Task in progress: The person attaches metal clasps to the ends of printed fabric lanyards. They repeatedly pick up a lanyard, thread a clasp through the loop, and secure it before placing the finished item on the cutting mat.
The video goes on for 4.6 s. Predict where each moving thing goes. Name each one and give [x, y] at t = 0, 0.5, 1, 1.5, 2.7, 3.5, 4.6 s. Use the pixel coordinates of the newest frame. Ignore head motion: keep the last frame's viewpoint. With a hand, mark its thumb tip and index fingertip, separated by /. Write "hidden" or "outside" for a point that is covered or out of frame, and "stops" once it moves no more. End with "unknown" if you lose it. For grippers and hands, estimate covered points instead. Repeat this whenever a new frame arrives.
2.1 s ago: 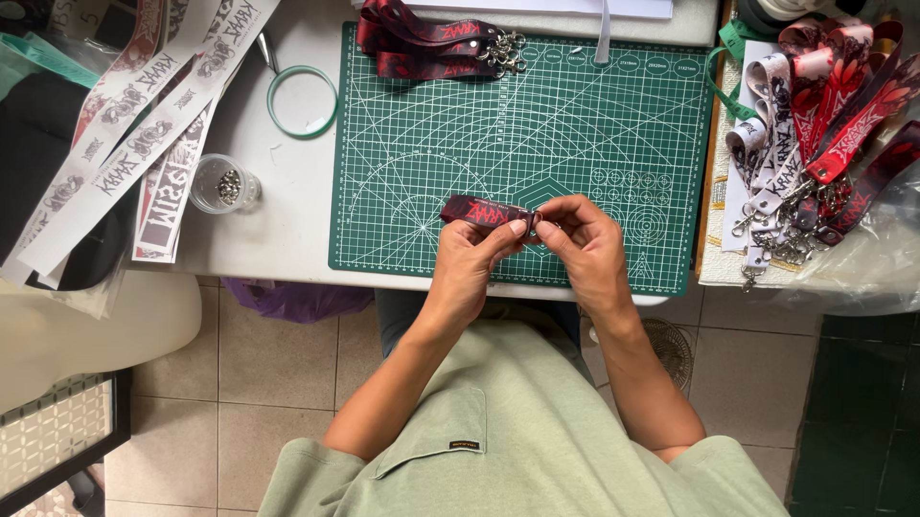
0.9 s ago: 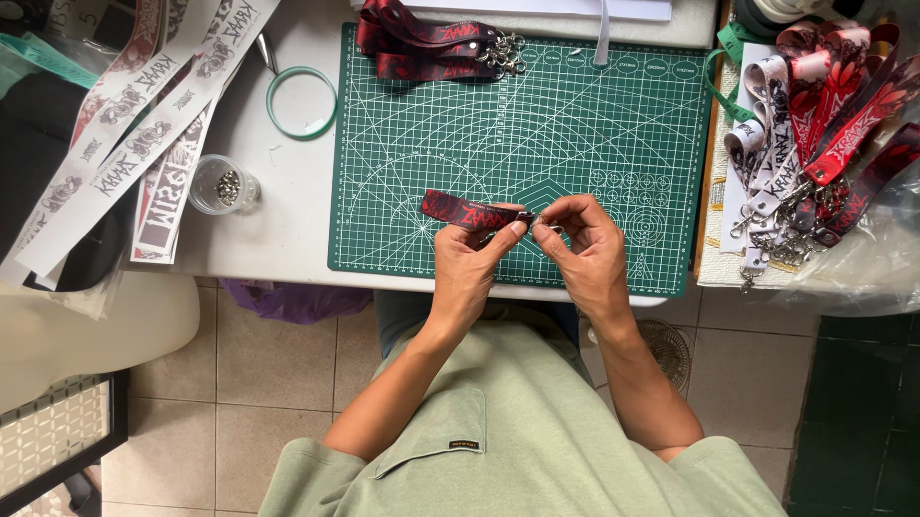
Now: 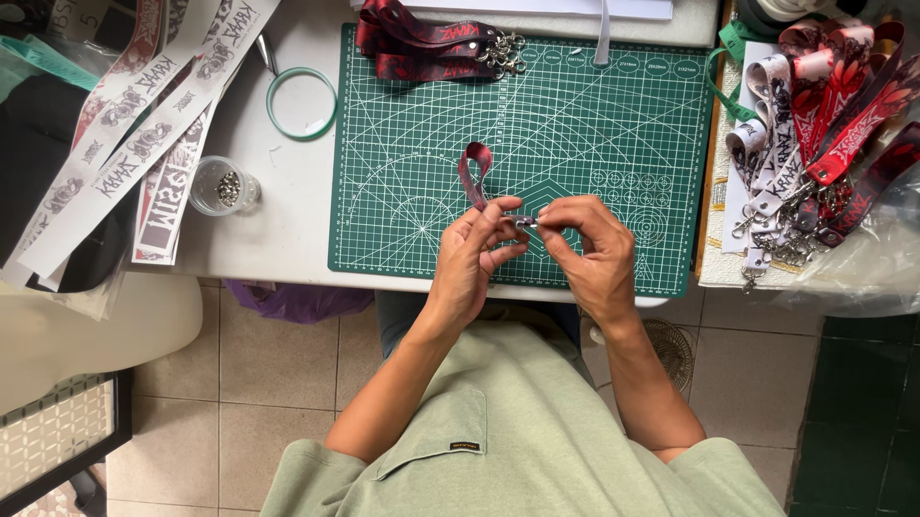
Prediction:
dark red and black lanyard: [479, 194] [472, 216] [498, 190] [428, 27] stops
dark red and black lanyard: [877, 177] [877, 177] [877, 177] [877, 177] [869, 181] [507, 172] [453, 205]
left hand: [496, 208]/[520, 201] [513, 220]/[511, 202] [457, 173]/[476, 176] outside [450, 105]/[437, 110] [534, 192]/[552, 187] [502, 214]/[511, 208]
right hand: [541, 231]/[541, 219] [543, 228]/[547, 214] [572, 196]/[574, 174] [502, 29]/outside [798, 239]/[843, 230] [536, 203]/[534, 179] [524, 226]/[531, 216]

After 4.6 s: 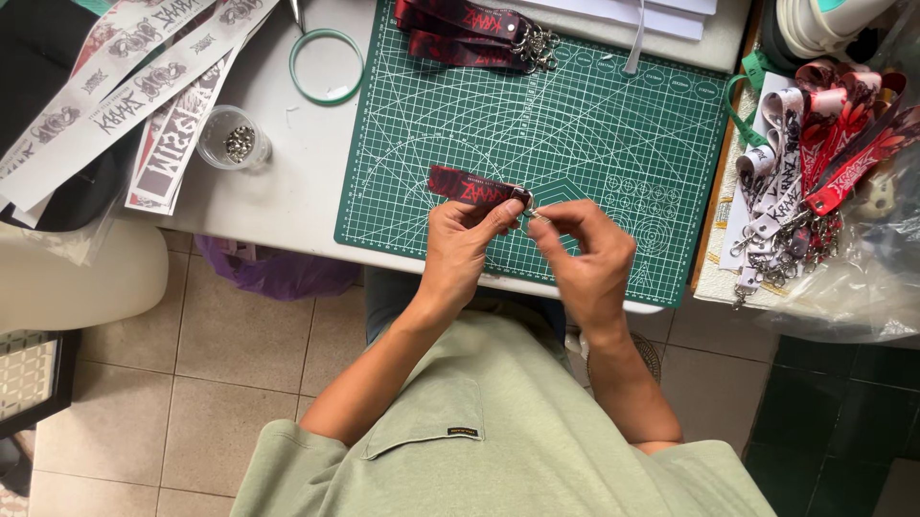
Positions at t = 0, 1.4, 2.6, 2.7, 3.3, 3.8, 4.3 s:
dark red and black lanyard: [477, 188] [494, 191] [478, 186] [491, 187] [503, 192] [499, 192] [498, 184]
left hand: [515, 206]/[522, 202] [507, 206]/[508, 192] [488, 216]/[489, 208] [488, 215]/[491, 205] [502, 216]/[505, 205] [492, 217]/[494, 205] [486, 213]/[487, 195]
right hand: [535, 221]/[543, 212] [540, 223]/[540, 215] [506, 221]/[509, 214] [507, 223]/[514, 216] [520, 221]/[523, 218] [515, 222]/[519, 217] [511, 222]/[518, 217]

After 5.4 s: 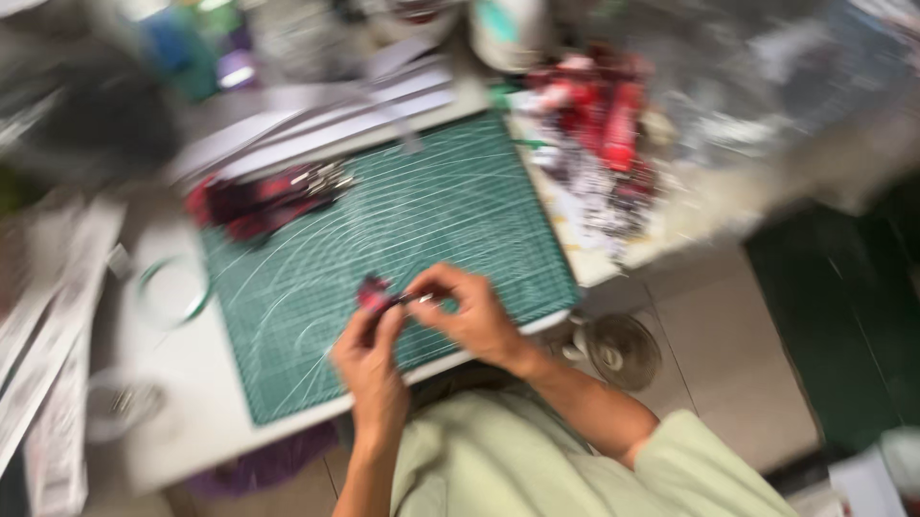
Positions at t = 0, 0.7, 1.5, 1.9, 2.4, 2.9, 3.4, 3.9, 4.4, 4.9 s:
dark red and black lanyard: [378, 294] [377, 274] [259, 189] stops
dark red and black lanyard: [610, 103] [610, 103] [610, 103] [610, 103] [610, 103] [610, 103] [610, 103] [620, 100] [373, 270] [361, 288]
bright red printed lanyard: [622, 126] [622, 126] [622, 126] [622, 126] [622, 126] [622, 131] [640, 119] [627, 124] [609, 130] [609, 130]
left hand: [395, 309]/[394, 296] [345, 267]/[355, 254] [233, 179]/[200, 170] [249, 178]/[188, 166] [310, 221]/[285, 216] [387, 248]/[361, 257] [389, 247]/[363, 255] [406, 240]/[376, 250] [422, 265]/[448, 248] [395, 284]/[401, 273]
right hand: [414, 307]/[410, 295] [443, 255]/[443, 252] [308, 148]/[310, 138] [359, 171]/[356, 155] [620, 213]/[614, 200] [605, 173]/[639, 138] [649, 158]/[658, 151] [649, 142]/[660, 123] [450, 269]/[438, 240] [430, 270]/[419, 255]

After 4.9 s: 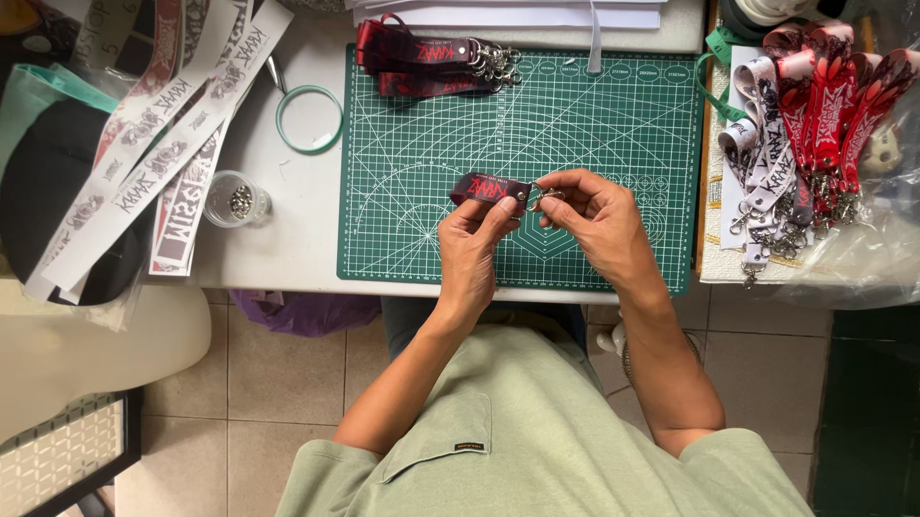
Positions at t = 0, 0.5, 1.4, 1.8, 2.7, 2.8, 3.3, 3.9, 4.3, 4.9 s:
dark red and black lanyard: [492, 188] [486, 194] [475, 206] [470, 206] [478, 233] [477, 233] [499, 196] [480, 190] [463, 197] [472, 196]
left hand: [507, 201]/[515, 193] [508, 208]/[512, 198] [497, 202]/[506, 184] [516, 209]/[510, 186] [513, 217]/[518, 202] [513, 216]/[518, 200] [518, 217]/[532, 210] [519, 211]/[534, 212] [520, 216]/[526, 207] [511, 214]/[520, 190]
right hand: [546, 202]/[540, 183] [542, 200]/[534, 185] [545, 208]/[542, 195] [543, 211]/[541, 182] [549, 215]/[547, 216] [547, 218]/[547, 215] [550, 207]/[549, 199] [542, 213]/[541, 206] [545, 218]/[544, 211] [545, 229]/[548, 210]

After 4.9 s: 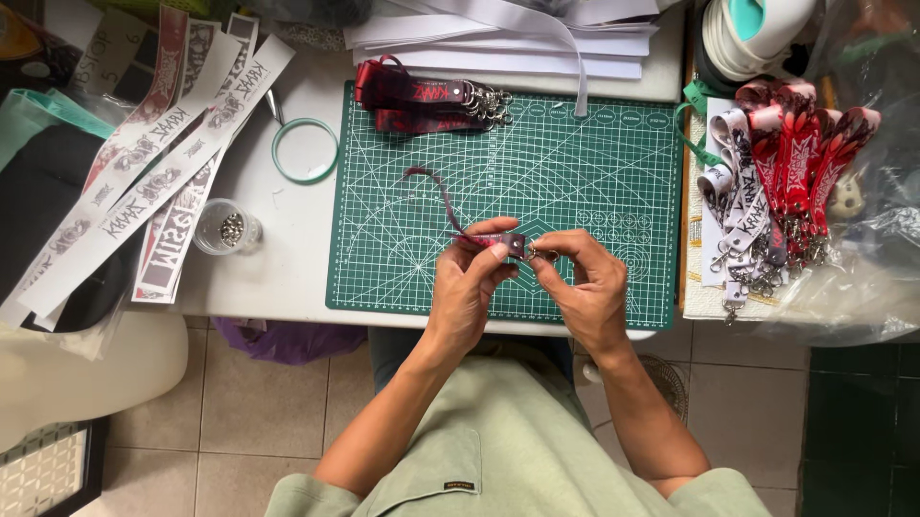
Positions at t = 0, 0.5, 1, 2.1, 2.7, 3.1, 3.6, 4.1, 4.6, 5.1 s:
dark red and black lanyard: [463, 230] [467, 237] [468, 234] [472, 237] [475, 235] [472, 232] [475, 234] [460, 193] [421, 82] [418, 86]
left hand: [501, 247]/[509, 224] [509, 245]/[516, 238] [506, 245]/[510, 234] [511, 254]/[513, 237] [504, 248]/[506, 238] [501, 247]/[504, 237] [496, 241]/[509, 233] [430, 186]/[437, 190] [382, 62]/[352, 36] [374, 64]/[332, 30]
right hand: [533, 263]/[537, 244] [544, 254]/[547, 239] [542, 249]/[544, 240] [537, 249]/[537, 241] [540, 256]/[534, 248] [540, 251]/[530, 243] [552, 243]/[540, 239] [532, 208]/[526, 200] [465, 66]/[469, 61] [492, 146]/[490, 129]

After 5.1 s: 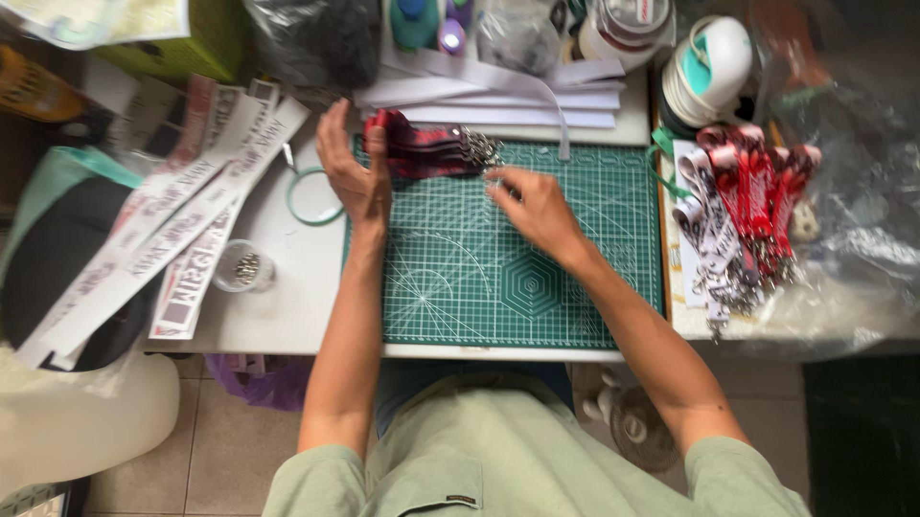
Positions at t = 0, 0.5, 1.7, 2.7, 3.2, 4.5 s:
dark red and black lanyard: hidden hidden [791, 227] [457, 279] [471, 280] [497, 248]
left hand: [379, 120]/[341, 92] [480, 198]/[464, 205] [490, 196]/[474, 203] [490, 282]/[504, 275] [504, 291]/[504, 272] [501, 284]/[506, 266]
right hand: [485, 188]/[483, 174] [723, 282]/[716, 268] [853, 237]/[882, 227] [509, 298]/[512, 258] [525, 278]/[522, 266] [524, 291]/[526, 286]

